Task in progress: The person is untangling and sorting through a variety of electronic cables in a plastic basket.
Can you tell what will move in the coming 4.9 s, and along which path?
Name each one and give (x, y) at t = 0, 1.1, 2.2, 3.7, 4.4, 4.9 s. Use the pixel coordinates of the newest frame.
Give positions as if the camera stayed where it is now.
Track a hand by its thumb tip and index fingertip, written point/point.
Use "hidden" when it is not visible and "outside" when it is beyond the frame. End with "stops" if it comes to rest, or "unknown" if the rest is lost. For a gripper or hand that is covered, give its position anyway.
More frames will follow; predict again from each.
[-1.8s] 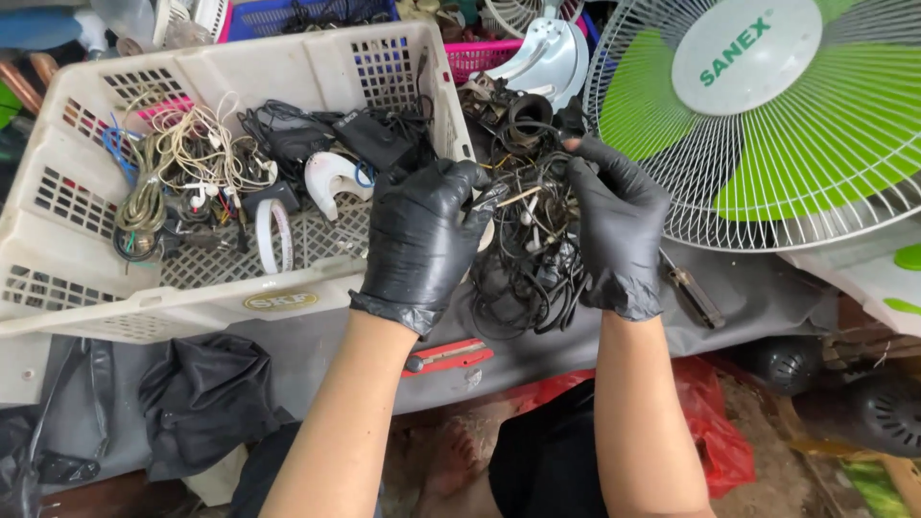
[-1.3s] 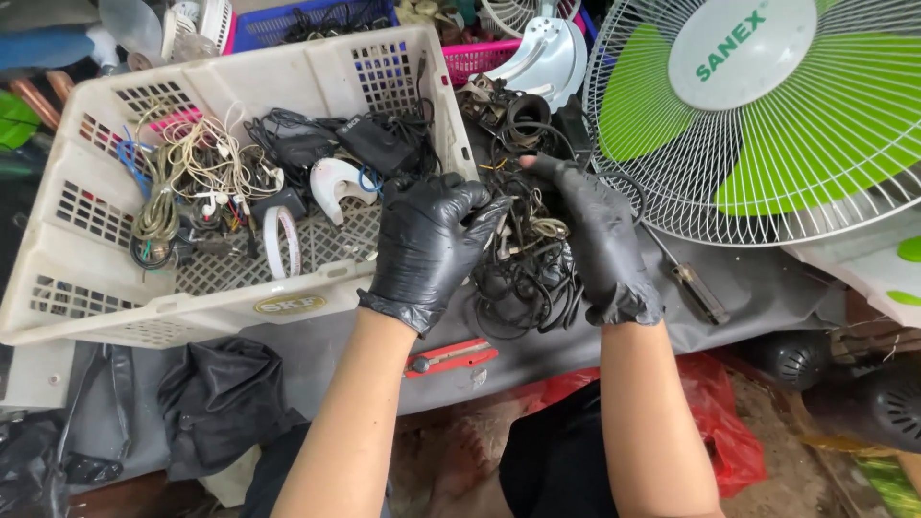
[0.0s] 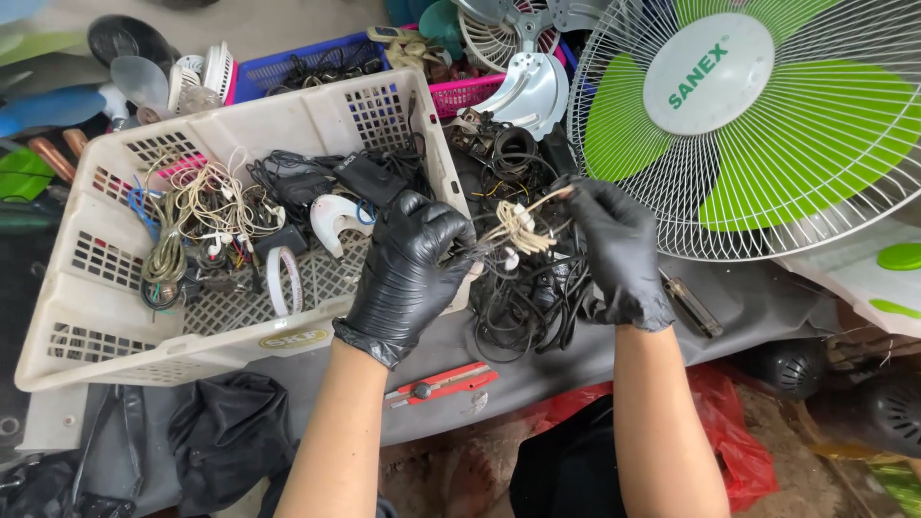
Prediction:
long beige USB cable: (544, 200) (541, 177) (581, 182) (516, 267) (568, 199) (506, 226)
tangled bundle of cream and dark cables: (515, 230) (493, 225) (493, 248) (494, 278) (480, 245) (472, 259)
left hand: (464, 244)/(463, 244) (446, 245)/(447, 240) (439, 238)/(445, 237) (456, 236)/(464, 234) (417, 223)/(426, 227) (455, 228)/(456, 232)
right hand: (561, 200)/(553, 201) (603, 169)/(594, 199) (689, 156)/(667, 170) (531, 265)/(539, 261) (677, 165)/(668, 157) (483, 257)/(498, 259)

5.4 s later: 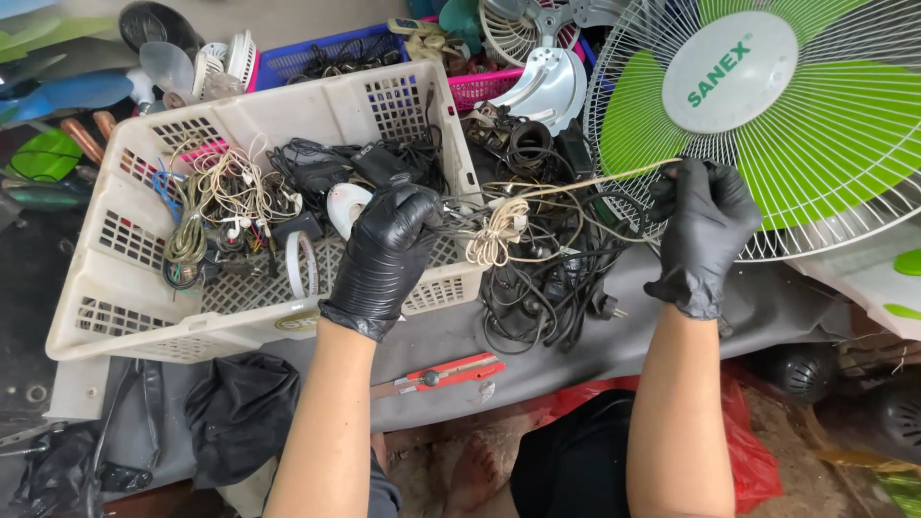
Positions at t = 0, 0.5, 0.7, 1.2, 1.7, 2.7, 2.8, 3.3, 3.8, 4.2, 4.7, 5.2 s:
long beige USB cable: (593, 181) (597, 160) (614, 208) (550, 224) (636, 212) (565, 195) (569, 186) (626, 146) (490, 172) (407, 156) (366, 208) (394, 226)
tangled bundle of cream and dark cables: (495, 233) (510, 235) (494, 218) (473, 200) (473, 197) (477, 188) (484, 185) (539, 230) stops
left hand: (441, 209)/(439, 219) (457, 216)/(458, 223) (420, 219)/(435, 214) (429, 201)/(421, 206) (432, 210)/(424, 212) (454, 208)/(455, 197) (468, 204)/(464, 195) (495, 191)/(493, 159) (508, 184)/(497, 142) (430, 188)/(442, 188) (373, 257)/(371, 238) (376, 249)/(369, 227)
right hand: (667, 162)/(663, 176) (694, 165)/(676, 167) (776, 171)/(763, 170) (634, 169)/(648, 144) (504, 242)/(508, 225) (582, 223)/(581, 209) (574, 224)/(573, 225) (638, 137)/(634, 136) (432, 3)/(415, 10) (386, 79)/(380, 82) (383, 184)/(386, 192) (384, 224)/(374, 223)

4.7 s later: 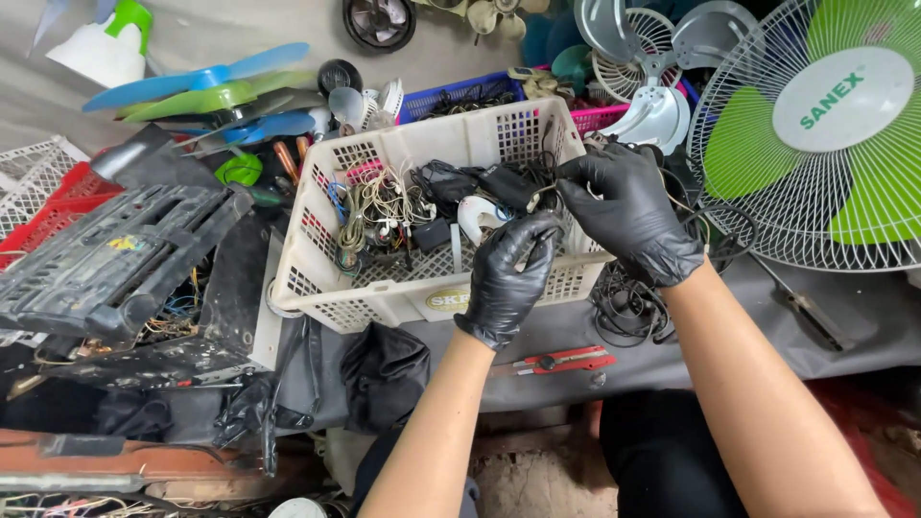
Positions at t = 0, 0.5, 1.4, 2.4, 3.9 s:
long beige USB cable: (547, 194) (565, 210) (533, 217) (540, 175) (521, 186)
left hand: (551, 230)/(556, 213) (541, 231)/(541, 212) (553, 236)/(551, 219) (550, 200)/(549, 184) (527, 197)/(534, 189)
right hand: (557, 179)/(559, 185) (563, 205)/(558, 204) (549, 204)/(539, 192) (549, 202)/(551, 175) (544, 230)/(541, 218)

